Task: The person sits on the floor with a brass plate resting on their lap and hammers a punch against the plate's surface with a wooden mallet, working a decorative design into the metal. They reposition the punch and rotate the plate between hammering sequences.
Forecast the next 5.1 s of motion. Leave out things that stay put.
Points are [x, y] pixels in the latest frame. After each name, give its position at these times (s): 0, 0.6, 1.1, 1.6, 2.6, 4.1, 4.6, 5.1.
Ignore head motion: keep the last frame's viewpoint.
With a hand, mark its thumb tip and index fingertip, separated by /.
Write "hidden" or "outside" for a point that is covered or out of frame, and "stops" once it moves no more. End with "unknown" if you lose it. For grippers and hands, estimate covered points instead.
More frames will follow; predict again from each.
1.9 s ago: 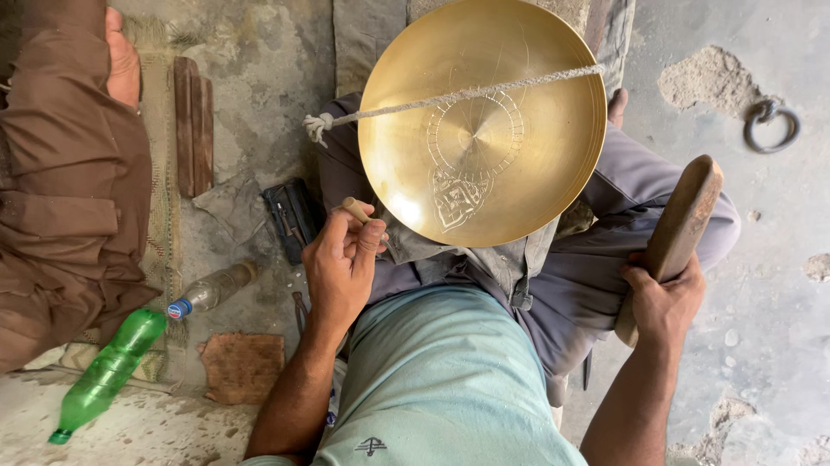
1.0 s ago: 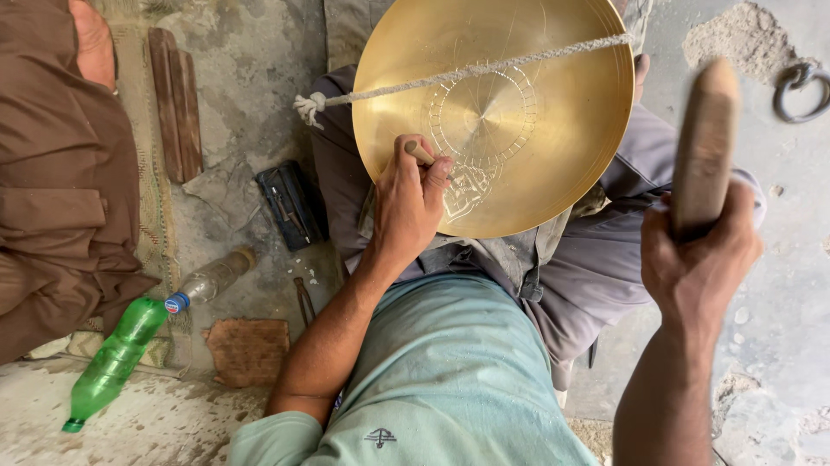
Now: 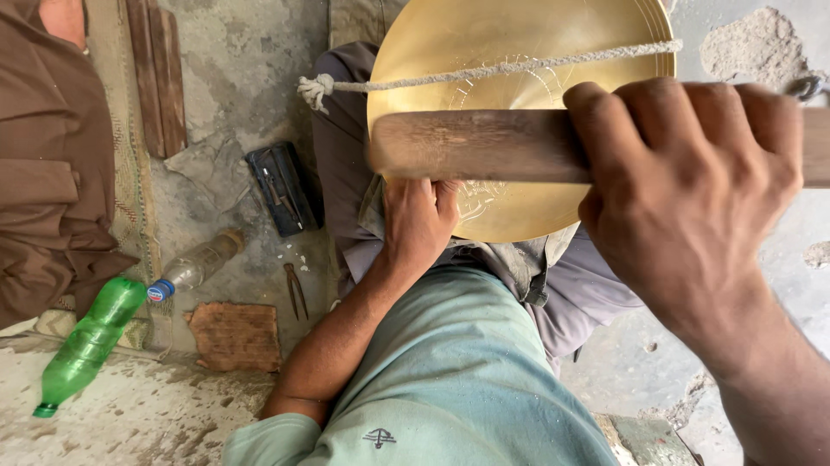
flat wooden mallet stick: [622, 146] [606, 136] [670, 161] [663, 269] [678, 256] [644, 178] [678, 172] [583, 130]
small engraving punch: hidden hidden [409, 155] [470, 150] [537, 193] hidden [446, 149] [425, 169]
left hand: [459, 170]/[448, 165] [461, 169]/[451, 162] [432, 159]/[416, 151] [482, 170]/[473, 130] [514, 194]/[551, 181] [497, 187]/[486, 155] [462, 157]/[445, 144] [450, 173]/[418, 160]
right hand: [636, 139]/[609, 118] [617, 127]/[598, 96] [649, 197]/[699, 176] [623, 286]/[655, 282] [628, 273]/[661, 244] [683, 170]/[672, 143] [696, 207]/[713, 145] [621, 132]/[603, 70]

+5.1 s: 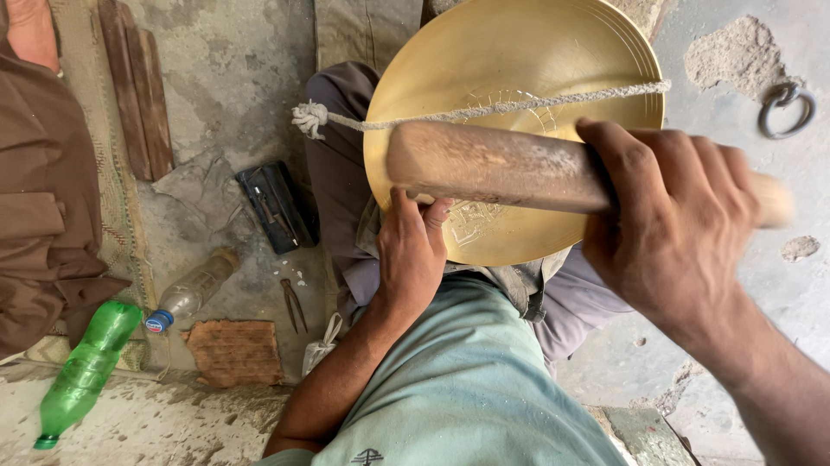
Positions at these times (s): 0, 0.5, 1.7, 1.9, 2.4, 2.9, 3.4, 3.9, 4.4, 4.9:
flat wooden mallet stick: [584, 177] [615, 160] [626, 254] [650, 250] [674, 250] [720, 200] [689, 154] [702, 146] [693, 150] [697, 156]
small engraving punch: [424, 198] hidden [505, 209] [505, 210] [463, 173] [520, 159] [519, 161] [517, 166] [518, 168] [519, 172]
left hand: [449, 202]/[417, 188] [448, 204]/[430, 201] [484, 206]/[500, 198] [483, 211]/[510, 202] [478, 182]/[466, 150] [530, 167]/[522, 153] [529, 168]/[520, 160] [531, 168]/[519, 165] [531, 172]/[521, 163] [533, 177]/[524, 170]
right hand: [619, 179]/[602, 125] [566, 152]/[553, 116] [637, 270]/[648, 228] [623, 265]/[660, 234] [634, 269]/[668, 246] [714, 216]/[757, 196] [758, 142]/[733, 123] [730, 139]/[717, 105] [730, 159]/[716, 119] [723, 156]/[712, 136]

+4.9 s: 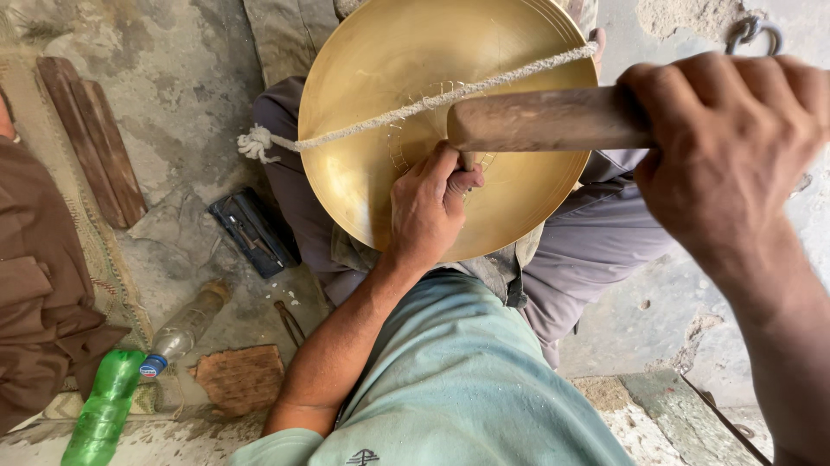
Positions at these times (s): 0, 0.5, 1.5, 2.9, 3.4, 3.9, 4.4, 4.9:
flat wooden mallet stick: [638, 118] [645, 121] [646, 139] [646, 147] [665, 123] [682, 126] [688, 130] [694, 147]
small engraving punch: [467, 163] [471, 164] [480, 168] [476, 175] [464, 175] [470, 178] [476, 183] [482, 188]
left hand: [482, 165]/[471, 160] [484, 170]/[474, 162] [471, 177]/[486, 154] [480, 183]/[477, 168] [478, 184]/[466, 180] [473, 191]/[472, 174] [465, 194]/[475, 177] [467, 198]/[488, 179]
right hand: [664, 114]/[648, 95] [659, 105]/[645, 87] [654, 150]/[653, 112] [662, 170]/[669, 124] [644, 154]/[651, 103] [638, 168]/[656, 128] [628, 185]/[650, 150] [631, 197]/[666, 159]

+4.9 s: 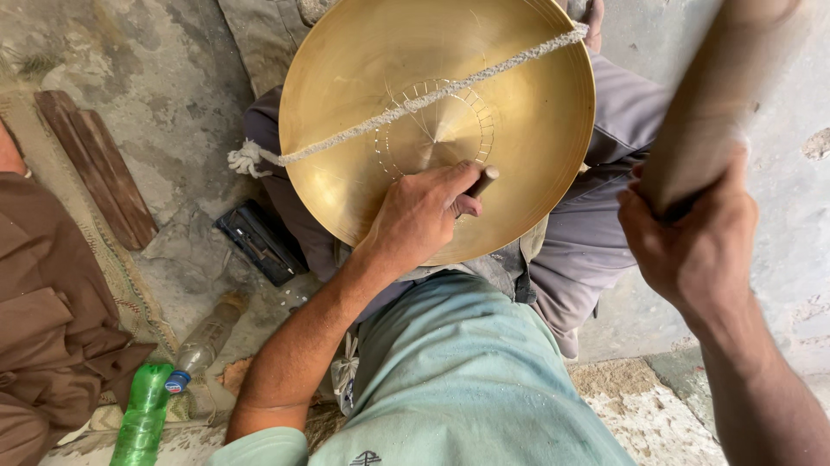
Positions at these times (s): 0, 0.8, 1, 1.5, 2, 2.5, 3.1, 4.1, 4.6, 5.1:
flat wooden mallet stick: [700, 129] [619, 229] [603, 238] [603, 226] [606, 188] [608, 195] [611, 180] [598, 234] [608, 218] [652, 206]
small engraving punch: [477, 188] [487, 198] [490, 200] [491, 204] [457, 193] [452, 196] [454, 194] [465, 201] stops
left hand: [463, 199]/[483, 178] [479, 209]/[496, 186] [477, 208]/[489, 192] [475, 211]/[491, 198] [459, 203]/[455, 180] [453, 207]/[448, 184] [458, 210]/[446, 190] [464, 215]/[459, 197] [459, 216]/[467, 193] [455, 219]/[464, 198]
right hand: [634, 187]/[670, 144] [620, 239]/[632, 204] [611, 257]/[635, 217] [608, 248]/[617, 211] [614, 191]/[609, 159] [612, 198]/[608, 160] [611, 195]/[636, 177] [605, 245]/[629, 223] [597, 256]/[622, 227] [593, 254]/[631, 228]

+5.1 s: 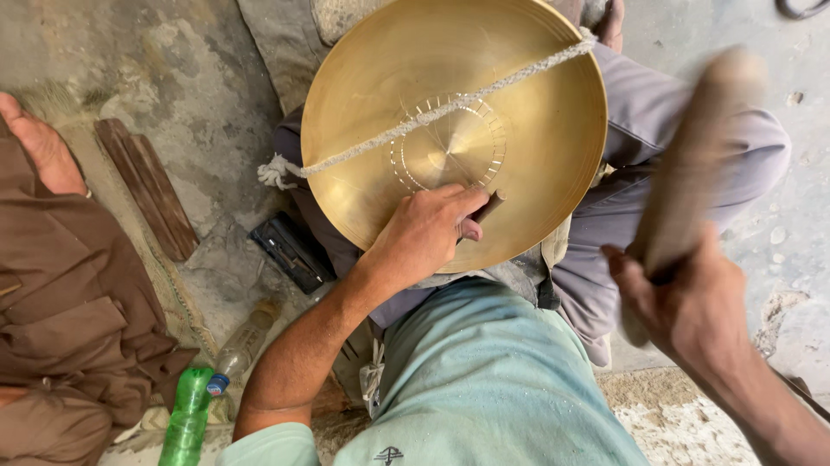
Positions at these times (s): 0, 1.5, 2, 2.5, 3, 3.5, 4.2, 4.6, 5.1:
flat wooden mallet stick: [677, 207] [610, 243] [661, 221] [719, 241] [729, 156] [459, 211] [418, 174] [478, 161] [481, 164]
small engraving punch: [481, 211] [472, 215] [382, 226] [394, 221] [397, 214] [400, 210] [405, 206] [407, 219] [412, 216]
left hand: [472, 226]/[481, 204] [470, 235]/[469, 210] [402, 231]/[389, 226] [410, 225]/[393, 211] [421, 209]/[400, 206] [425, 211]/[413, 213] [426, 205]/[411, 211] [428, 206]/[415, 205] [434, 206]/[417, 206]
right hand: [616, 258]/[656, 230] [608, 267]/[638, 235] [628, 268]/[671, 233] [662, 279]/[696, 256] [677, 254]/[747, 184] [489, 180]/[444, 171] [503, 155]/[457, 139] [532, 125]/[488, 116] [522, 127]/[487, 131]

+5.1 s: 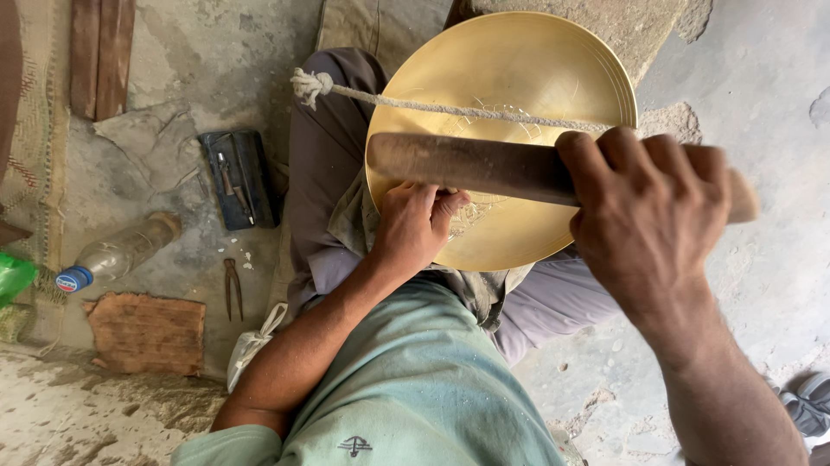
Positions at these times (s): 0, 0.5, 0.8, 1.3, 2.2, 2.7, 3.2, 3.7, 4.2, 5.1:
flat wooden mallet stick: [551, 175] [541, 175] [545, 179] [533, 155] [562, 189] [539, 158] [533, 186] [564, 210] [596, 236] [647, 302]
small engraving punch: [444, 193] [451, 188] [449, 193] [452, 187] [454, 201] [456, 196] [454, 185] [452, 172] [449, 158] [519, 199]
left hand: [469, 194]/[452, 187] [469, 194]/[454, 190] [469, 198]/[458, 190] [469, 200]/[456, 186] [475, 205]/[458, 202] [476, 208]/[460, 204] [476, 211]/[464, 206] [474, 217]/[461, 209] [465, 176]/[446, 141] [494, 204]/[526, 196]
right hand: [600, 163]/[577, 151] [598, 172]/[583, 149] [598, 173]/[581, 151] [588, 173]/[580, 155] [611, 172]/[601, 164] [588, 183]/[590, 166] [590, 184]/[588, 170] [601, 203]/[594, 194] [562, 278]/[594, 273] [566, 312]/[585, 307]

